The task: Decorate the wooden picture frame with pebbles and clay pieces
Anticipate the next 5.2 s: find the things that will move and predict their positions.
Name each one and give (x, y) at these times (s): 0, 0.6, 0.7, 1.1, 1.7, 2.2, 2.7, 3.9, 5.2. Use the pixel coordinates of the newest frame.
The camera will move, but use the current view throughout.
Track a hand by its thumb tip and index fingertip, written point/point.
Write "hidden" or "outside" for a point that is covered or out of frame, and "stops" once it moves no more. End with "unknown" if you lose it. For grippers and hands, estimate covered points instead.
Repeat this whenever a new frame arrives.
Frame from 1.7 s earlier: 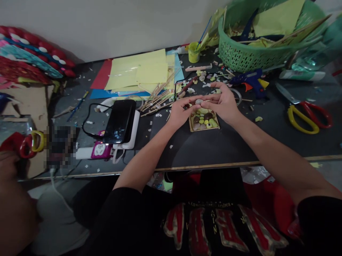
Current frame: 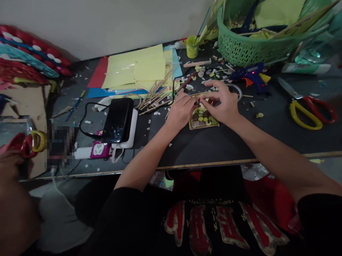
small gray pebble: (197, 101) (198, 101) (198, 101) (198, 100) (199, 101) (199, 101) (197, 100) (199, 109) (200, 108)
left hand: (199, 105)/(199, 100) (199, 106)/(199, 100) (199, 106)/(200, 100) (201, 106)/(199, 100) (198, 105)/(199, 100) (199, 103)/(199, 99) (199, 103)/(198, 98) (200, 110)/(200, 114) (201, 109)/(200, 114)
right hand: (201, 102)/(203, 84) (201, 102)/(202, 87) (202, 103)/(202, 86) (201, 101)/(204, 82) (200, 105)/(200, 84) (198, 103)/(202, 84) (201, 102)/(198, 89) (197, 115)/(197, 95) (197, 113)/(198, 95)

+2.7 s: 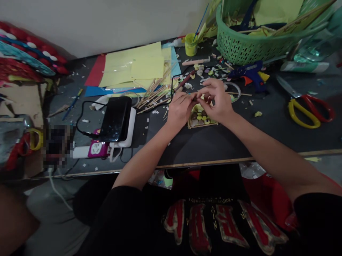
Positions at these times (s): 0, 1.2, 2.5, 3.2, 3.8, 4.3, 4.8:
small gray pebble: (195, 99) (198, 108) stops
left hand: (197, 101)/(196, 97) (198, 109)/(199, 113) stops
right hand: (199, 101)/(197, 87) (195, 114)/(196, 93) (195, 112)/(196, 93) (196, 112)/(196, 93) (195, 112)/(197, 95) (195, 113)/(197, 95) (197, 112)/(196, 93)

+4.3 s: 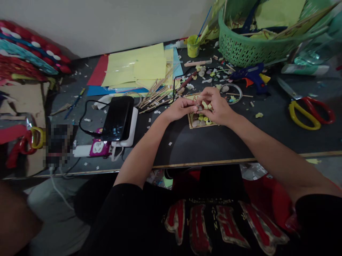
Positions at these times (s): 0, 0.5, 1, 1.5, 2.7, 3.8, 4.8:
small gray pebble: (200, 108) (201, 108) (201, 108) (196, 97) (204, 93) (202, 99) (205, 94)
left hand: (200, 110)/(201, 112) (201, 110)/(200, 113) (201, 109)/(201, 112) (196, 100)/(197, 94) (197, 95)/(196, 95) (195, 102)/(195, 104) (200, 97)/(196, 95)
right hand: (197, 113)/(199, 96) (198, 112)/(198, 93) (198, 113)/(197, 95) (199, 104)/(205, 81) (202, 97)/(212, 68) (201, 107)/(207, 76) (207, 100)/(222, 66)

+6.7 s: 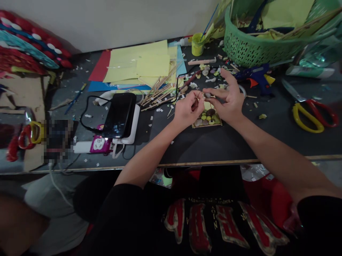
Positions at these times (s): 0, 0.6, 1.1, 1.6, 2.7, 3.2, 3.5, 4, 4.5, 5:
left hand: (205, 99)/(202, 101) (205, 97)/(203, 97) (206, 97)/(203, 100) (203, 95)/(202, 97) (202, 100)/(202, 97) (200, 102)/(199, 101) (196, 92)/(195, 92) (193, 85)/(190, 92) (193, 87)/(186, 87) (195, 88)/(186, 92)
right hand: (207, 101)/(219, 70) (207, 101)/(221, 68) (208, 101)/(220, 69) (209, 97)/(222, 65) (206, 101)/(215, 71) (206, 105)/(213, 71) (207, 100)/(216, 69) (209, 96)/(215, 69) (206, 98)/(213, 70) (206, 99)/(213, 71)

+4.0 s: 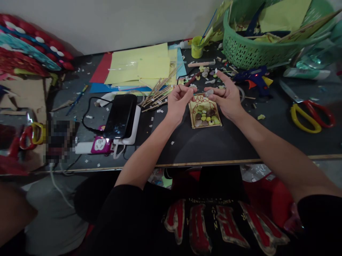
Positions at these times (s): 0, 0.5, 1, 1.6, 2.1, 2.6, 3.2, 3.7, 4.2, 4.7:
small gray pebble: (209, 93) (207, 95) (207, 95) (206, 95) (206, 95) (206, 95) (206, 97) (205, 96) (203, 99) (198, 94)
left hand: (193, 86)/(190, 94) (193, 88)/(186, 88) (195, 89)/(186, 93) (193, 89)/(187, 94) (194, 89)/(185, 92) (192, 88)/(191, 88) (192, 90)/(189, 93) (191, 89)/(189, 94) (205, 103)/(206, 95) (201, 99)/(199, 91)
right hand: (208, 97)/(215, 71) (206, 99)/(212, 72) (206, 100)/(212, 73) (204, 101)/(211, 73) (205, 100)/(211, 74) (204, 100)/(211, 75) (203, 101)/(210, 75) (203, 101)/(209, 75) (202, 103)/(207, 78) (210, 92)/(209, 92)

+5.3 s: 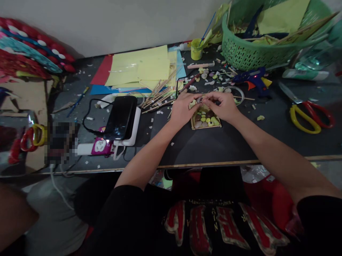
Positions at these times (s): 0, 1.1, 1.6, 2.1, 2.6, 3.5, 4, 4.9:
right hand: (203, 102)/(202, 102) (204, 99)/(204, 102) (204, 99)/(205, 105) (202, 100)/(204, 105) (202, 101)/(202, 104) (202, 109)/(201, 86) (209, 92)/(206, 97) (203, 100)/(203, 99)

